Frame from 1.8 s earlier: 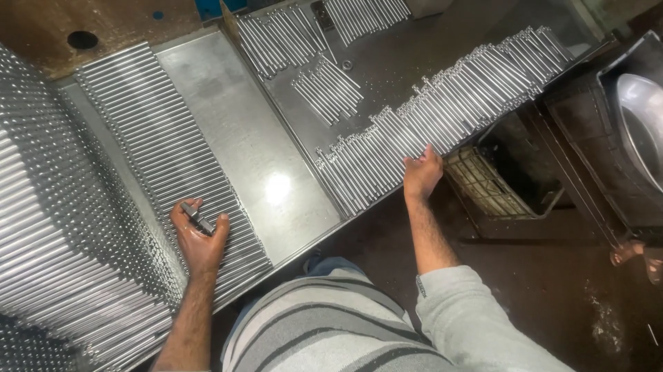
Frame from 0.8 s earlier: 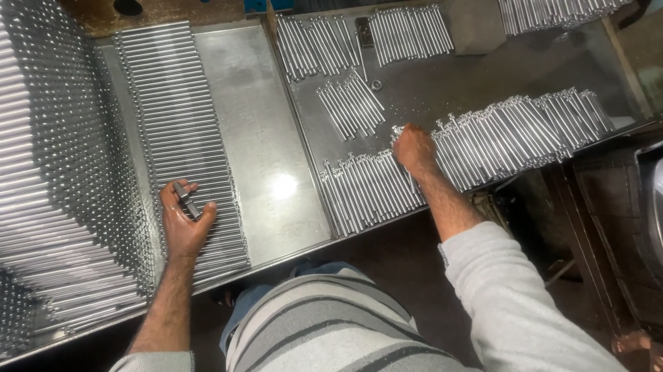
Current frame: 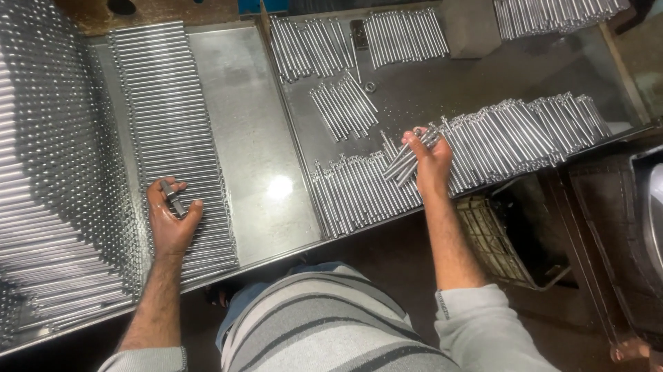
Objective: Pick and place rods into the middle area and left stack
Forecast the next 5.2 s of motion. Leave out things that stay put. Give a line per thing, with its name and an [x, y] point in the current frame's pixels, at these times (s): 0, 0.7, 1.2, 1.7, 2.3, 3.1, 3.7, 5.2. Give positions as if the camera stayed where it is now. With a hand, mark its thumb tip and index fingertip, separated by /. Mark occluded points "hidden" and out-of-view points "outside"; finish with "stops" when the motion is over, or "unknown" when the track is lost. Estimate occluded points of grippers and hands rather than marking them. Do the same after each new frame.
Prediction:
small metal gauge block: [173, 198] [172, 197] [177, 197] [156, 255] [159, 270] [114, 278] [136, 268] [113, 271]
bunch of steel rods: [411, 157] [363, 179] [345, 180] [371, 180] [186, 232] [159, 228] [157, 237] [161, 219]
left hand: [201, 200]/[170, 180] [200, 198]/[174, 178] [202, 200]/[177, 181] [154, 247]/[144, 227] [124, 246]/[171, 243] [81, 250]/[120, 256] [106, 235]/[145, 246] [85, 239]/[132, 246]
right hand: [408, 139]/[418, 132] [361, 178]/[361, 168] [353, 188]/[347, 178] [363, 174]/[369, 162] [208, 230]/[180, 227] [169, 247]/[158, 245] [169, 246]/[157, 247] [164, 236]/[168, 237]

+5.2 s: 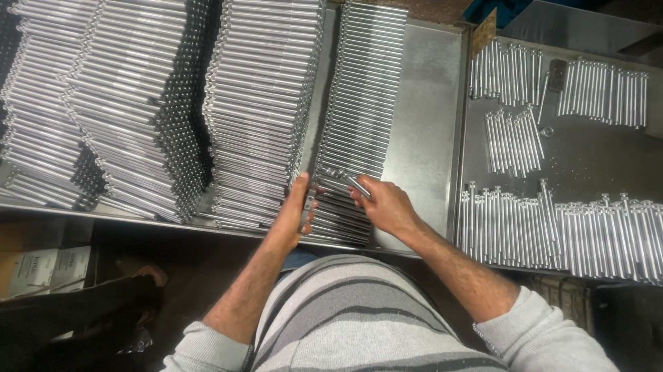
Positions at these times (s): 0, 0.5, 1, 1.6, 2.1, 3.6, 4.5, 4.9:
small metal gauge block: [307, 208] [313, 210] [317, 203] [312, 205] [315, 206] [315, 212] [323, 205] [321, 203]
bunch of steel rods: [347, 180] [348, 194] [342, 171] [343, 184] [333, 172] [343, 195] [330, 180] [336, 197]
left hand: [304, 174]/[322, 193] [318, 182]/[325, 190] [312, 173]/[328, 189] [310, 176]/[325, 184] [308, 169]/[326, 187] [315, 184]/[334, 193] [328, 168]/[326, 181] [319, 178]/[336, 185]
right hand: [354, 197]/[354, 198] [335, 207]/[342, 208] [347, 185]/[347, 181] [340, 203]/[338, 201] [351, 182]/[344, 173] [337, 209]/[341, 220] [338, 190]/[338, 199] [339, 201]/[339, 212]

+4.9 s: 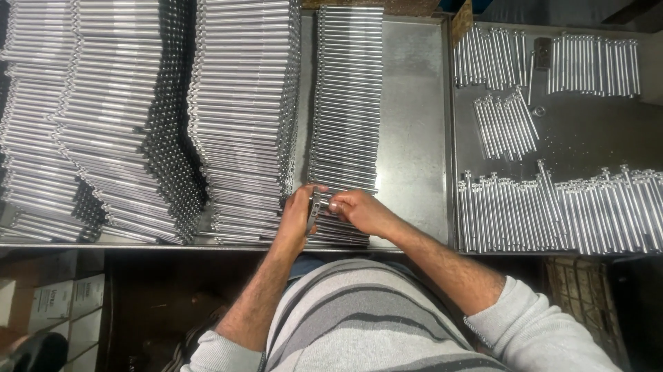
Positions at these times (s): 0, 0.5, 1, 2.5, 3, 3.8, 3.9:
small metal gauge block: [314, 211] [306, 174] [314, 163] [351, 171] [344, 166] stops
bunch of steel rods: hidden hidden hidden hidden [567, 217] [562, 188] [558, 190]
left hand: [309, 186]/[328, 191] [316, 165]/[309, 159] [332, 170]/[316, 147] [365, 184]/[357, 151] [362, 177]/[353, 147] stops
right hand: [332, 206]/[334, 218] [349, 198]/[377, 159] [352, 167]/[337, 146] [377, 82]/[399, 60] [570, 251]/[600, 257] [556, 173]/[568, 177] [541, 174]/[557, 179]

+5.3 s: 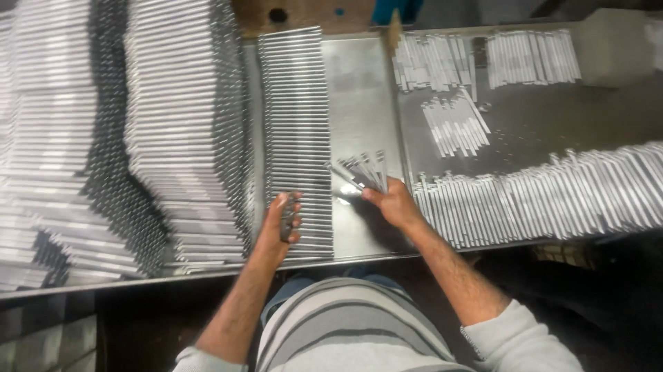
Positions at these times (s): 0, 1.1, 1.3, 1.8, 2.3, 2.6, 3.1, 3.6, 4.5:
small metal gauge block: [287, 218] [265, 236] [254, 241] [278, 233] [262, 235] [257, 240] [277, 232] [265, 233] [286, 239]
bunch of steel rods: [363, 174] [296, 206] [293, 196] [289, 206] [290, 205] [287, 187] [288, 205] [289, 212] [294, 187]
left hand: [284, 195]/[298, 194] [253, 211]/[265, 223] [238, 217]/[264, 224] [268, 206]/[281, 217] [254, 210]/[268, 219] [243, 214]/[269, 223] [271, 213]/[282, 218] [255, 214]/[276, 216] [280, 213]/[303, 217]
right hand: [363, 191]/[363, 188] [295, 224]/[298, 225] [305, 212]/[308, 209] [285, 226]/[292, 228] [288, 224]/[295, 228] [302, 195]/[301, 191] [284, 221]/[292, 228] [286, 227]/[290, 231] [308, 194]/[307, 192]

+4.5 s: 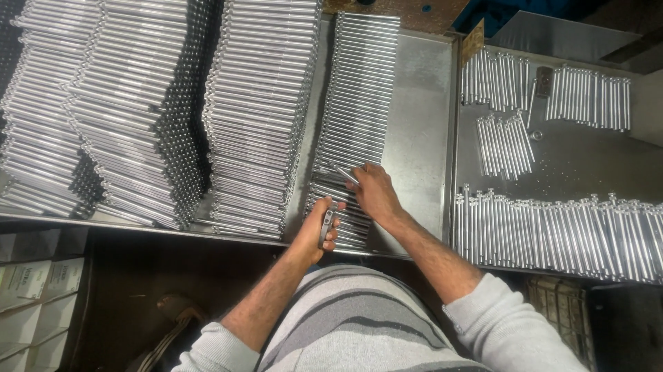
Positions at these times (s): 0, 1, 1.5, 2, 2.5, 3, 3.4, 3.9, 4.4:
small metal gauge block: [326, 225] [309, 218] [319, 217] [313, 215] [309, 220] [314, 219] [316, 212] [309, 209] [316, 174]
bunch of steel rods: [341, 175] [345, 188] [328, 201] [335, 201] [329, 179] hidden hidden hidden hidden
single steel rod: hidden hidden hidden hidden hidden [335, 177] [330, 205] [349, 165] hidden
left hand: [328, 198]/[344, 206] [303, 187]/[316, 205] [319, 183]/[322, 195] [309, 190]/[323, 198] [295, 188]/[323, 202] [294, 185]/[329, 202] [291, 175]/[332, 195] [292, 172]/[328, 194] [330, 166]/[321, 160]
right hand: [354, 185]/[354, 182] [348, 202]/[342, 199] [338, 213]/[330, 213] [336, 214]/[336, 222] [340, 192]/[339, 190] [346, 183]/[347, 196] [340, 209]/[332, 218] [359, 171]/[354, 188] [422, 180]/[396, 173]

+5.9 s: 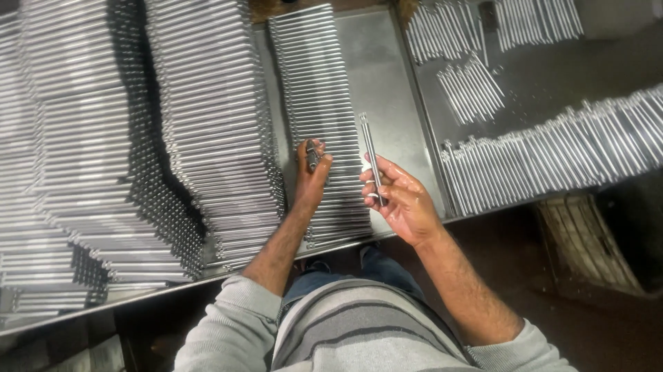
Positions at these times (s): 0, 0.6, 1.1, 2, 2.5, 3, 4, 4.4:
small metal gauge block: [313, 156] [330, 165] [341, 195] [305, 161] [313, 170] [321, 165] [329, 165] [329, 167]
single steel rod: [372, 160] [438, 286] hidden hidden hidden hidden hidden hidden
bunch of steel rods: hidden hidden hidden hidden hidden hidden [471, 173] [466, 146]
left hand: [329, 156]/[316, 141] [349, 161]/[330, 154] [363, 194]/[344, 184] [314, 159]/[302, 139] [334, 175]/[312, 147] [340, 169]/[319, 144] [350, 171]/[332, 147] [349, 171]/[329, 148]
right hand: [378, 190]/[369, 158] [442, 298]/[438, 297] [403, 272]/[406, 262] [345, 188]/[337, 167] [315, 97]/[296, 80] [330, 8]/[320, 9] [534, 191]/[495, 196] [471, 149]/[485, 143]

